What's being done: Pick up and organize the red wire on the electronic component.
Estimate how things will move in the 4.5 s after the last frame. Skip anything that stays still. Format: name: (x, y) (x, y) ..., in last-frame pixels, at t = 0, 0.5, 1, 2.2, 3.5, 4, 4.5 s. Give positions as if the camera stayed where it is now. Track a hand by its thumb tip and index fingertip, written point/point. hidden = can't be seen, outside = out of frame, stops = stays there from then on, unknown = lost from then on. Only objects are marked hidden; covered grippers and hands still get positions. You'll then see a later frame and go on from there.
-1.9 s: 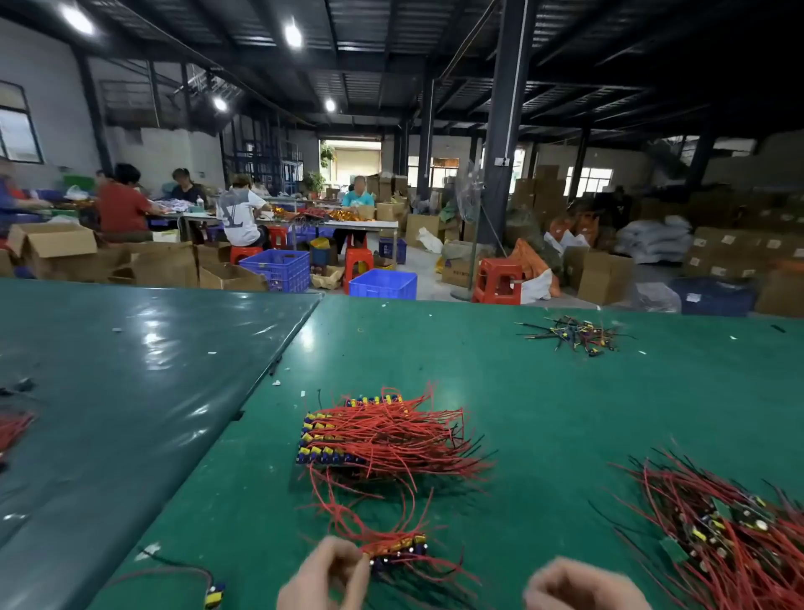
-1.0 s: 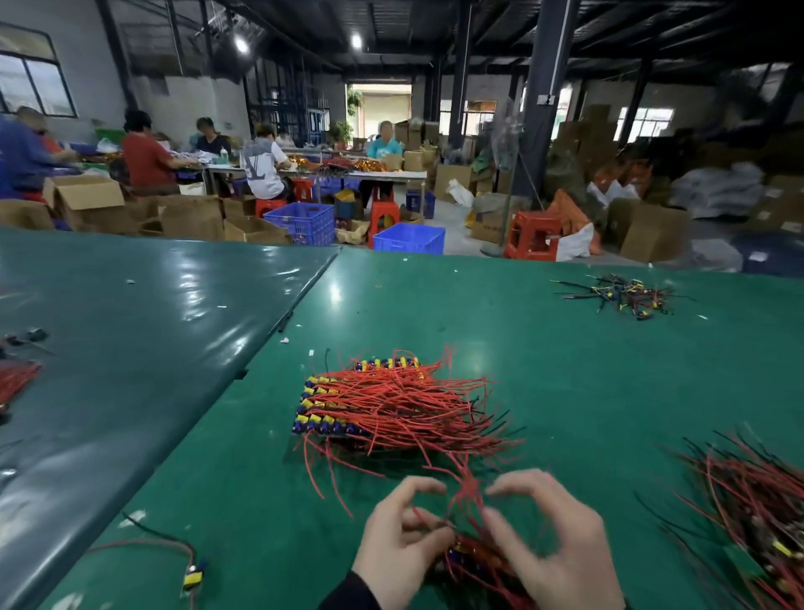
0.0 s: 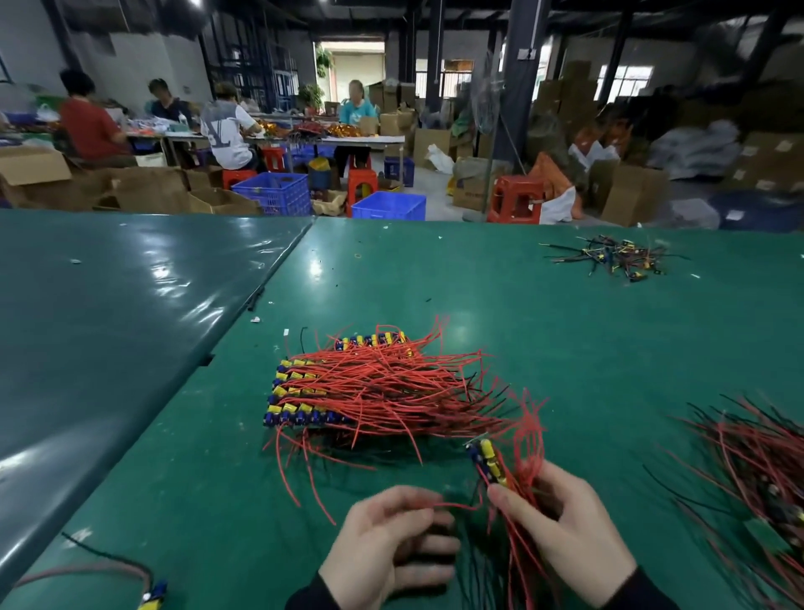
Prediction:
strip of wired circuit boards: (505, 493) (500, 519) (488, 551) (537, 534) hidden (541, 538) (541, 538)
small circuit board with red wires: hidden hidden (448, 524) (420, 491) (437, 522) (471, 568) (455, 563)
left hand: (442, 528)/(452, 514) (427, 496)/(435, 586) (455, 533)/(441, 518) (423, 507)/(422, 502) (441, 505)/(448, 505) (464, 538)/(481, 518) (456, 558)/(438, 535)
right hand: (484, 499)/(488, 485) (487, 513)/(493, 520) (461, 558)/(464, 533) (504, 526)/(510, 497) (444, 544)/(439, 516) unknown

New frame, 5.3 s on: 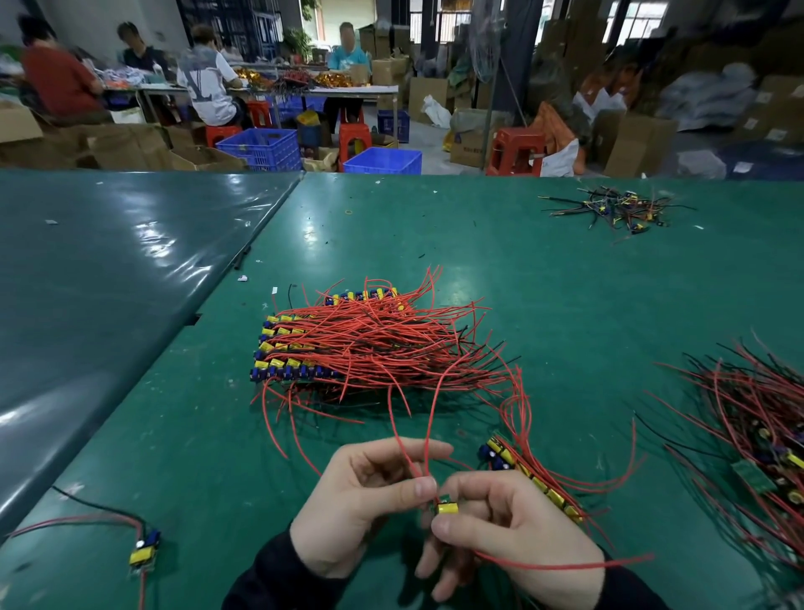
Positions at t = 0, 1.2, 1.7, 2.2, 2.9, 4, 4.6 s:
small circuit board with red wires: (447, 511) (457, 556) (468, 552) (464, 578) (463, 582) outside (442, 600)
left hand: (448, 509)/(452, 457) (451, 511)/(446, 487) (445, 497)/(446, 487) (427, 470)/(437, 463) (411, 454)/(433, 429) (392, 441)/(397, 425) (403, 435)/(402, 414)
right hand: (429, 524)/(429, 527) (419, 503)/(417, 544) (415, 502)/(429, 561) (414, 527)/(436, 589) (407, 518)/(427, 580) (394, 557)/outside (387, 544)/(409, 602)

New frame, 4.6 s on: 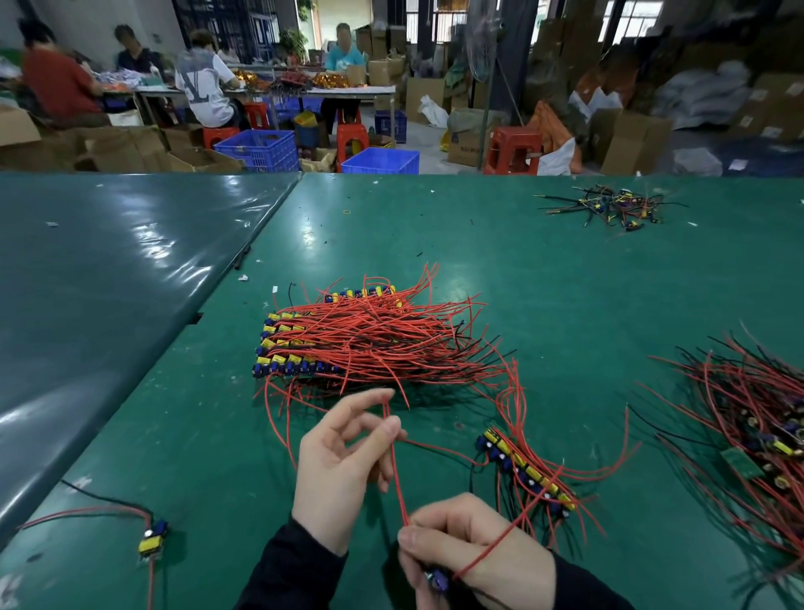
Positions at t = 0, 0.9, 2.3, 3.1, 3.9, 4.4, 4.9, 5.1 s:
small circuit board with red wires: (437, 577) (440, 555) (436, 540) (458, 466) (480, 424) (386, 427) (440, 498) (437, 507)
left hand: (400, 425)/(399, 406) (406, 444)/(418, 423) (347, 391)/(395, 411) (445, 477)/(454, 494) (386, 430)/(423, 427) (375, 412)/(388, 404) (422, 450)/(430, 467) (419, 459)/(432, 465)
right hand: (385, 526)/(406, 578) (400, 509)/(412, 559) (402, 507)/(388, 508) (453, 459)/(449, 441) (484, 436)/(488, 420) (487, 451)/(486, 395) (408, 468)/(394, 468) (411, 476)/(401, 498)

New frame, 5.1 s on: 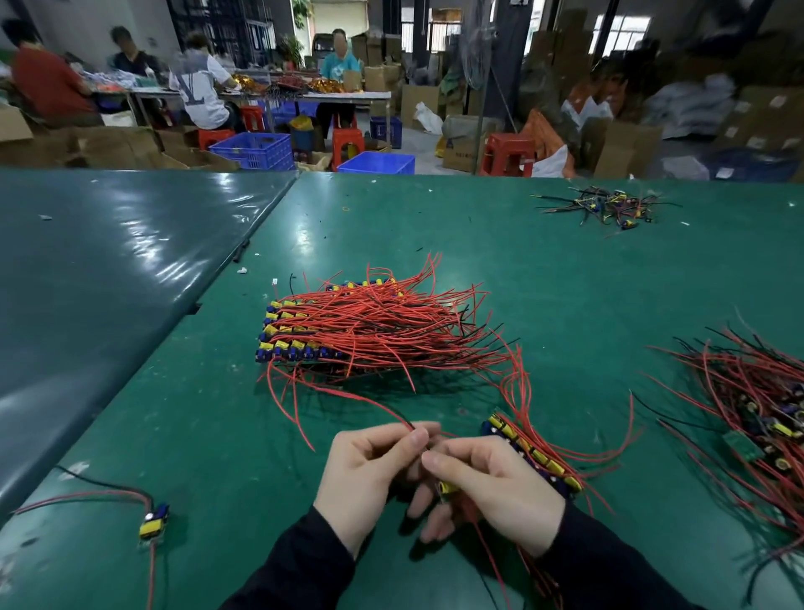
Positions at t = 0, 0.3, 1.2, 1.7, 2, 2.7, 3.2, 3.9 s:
small circuit board with red wires: (446, 487) (439, 505) (436, 528) (432, 543) (433, 545) (443, 537) (447, 541) (448, 523)
left hand: (428, 438)/(440, 445) (421, 446)/(438, 458) (390, 412)/(421, 422) (382, 413)/(399, 431) (371, 399)/(394, 390) (336, 385)/(355, 385) (337, 383)/(345, 369) (405, 435)/(401, 407)
right hand: (418, 456)/(409, 479) (414, 474)/(407, 500) (401, 494)/(403, 526) (387, 509)/(388, 541) (392, 495)/(397, 545) (398, 489)/(414, 547) (403, 488)/(417, 548) (411, 475)/(423, 532)

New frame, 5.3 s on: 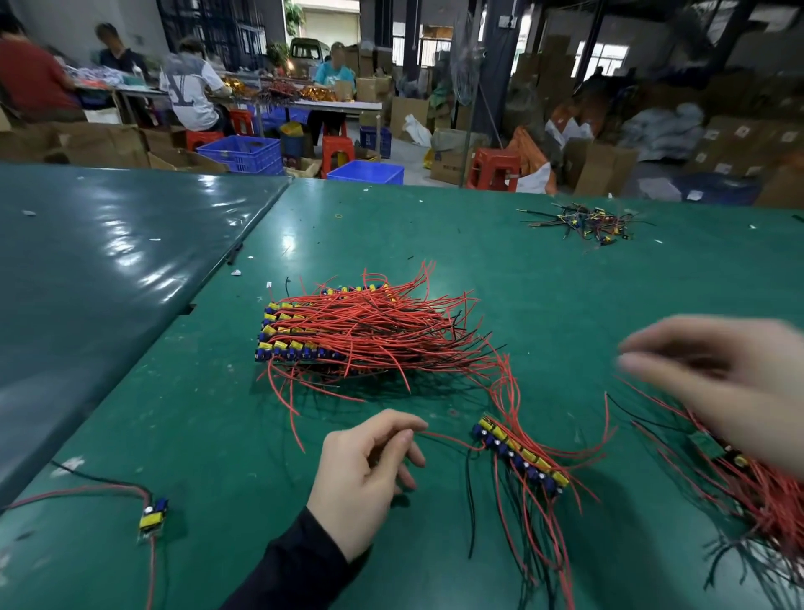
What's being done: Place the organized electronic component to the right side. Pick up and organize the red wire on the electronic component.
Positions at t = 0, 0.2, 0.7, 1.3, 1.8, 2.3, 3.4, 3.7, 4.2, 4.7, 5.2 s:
strip of wired circuit boards: (521, 457) (510, 463) (473, 484) (469, 485) (470, 489) (485, 470) (521, 472) (535, 472) stops
small circuit board with red wires: (484, 429) (476, 437) (439, 476) (427, 473) (430, 486) (418, 457) (419, 426) (427, 437) (446, 475) (430, 457) (432, 466)

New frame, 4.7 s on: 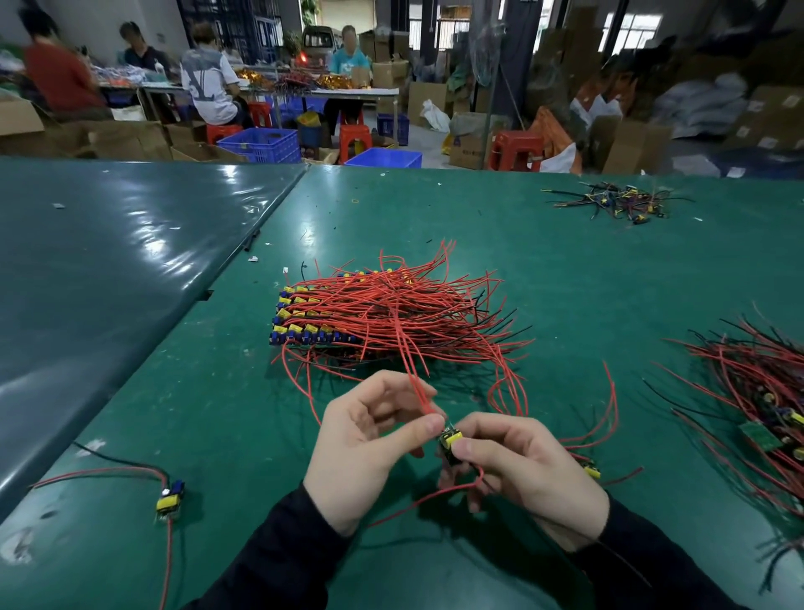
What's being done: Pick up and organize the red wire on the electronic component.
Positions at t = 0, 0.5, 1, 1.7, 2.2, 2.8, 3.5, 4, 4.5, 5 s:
small circuit board with red wires: (452, 444) (455, 454) (469, 489) (473, 507) (500, 502) (496, 520) (490, 558) hidden hidden hidden
left hand: (443, 425)/(438, 402) (461, 449)/(433, 431) (466, 454)/(459, 437) (441, 428)/(434, 447) (434, 403)/(432, 405) (399, 392)/(412, 374) (385, 381)/(396, 391) (373, 385)/(380, 400) (386, 387)/(377, 414) (378, 366)/(383, 395)
right hand: (450, 450)/(447, 463) (445, 465)/(458, 475) (438, 453)/(428, 482) (436, 459)/(446, 501) (447, 465)/(466, 509) (442, 476)/(472, 523) (432, 510)/(460, 560) (444, 480)/(467, 516) (442, 478)/(463, 514) (430, 492)/(447, 535)

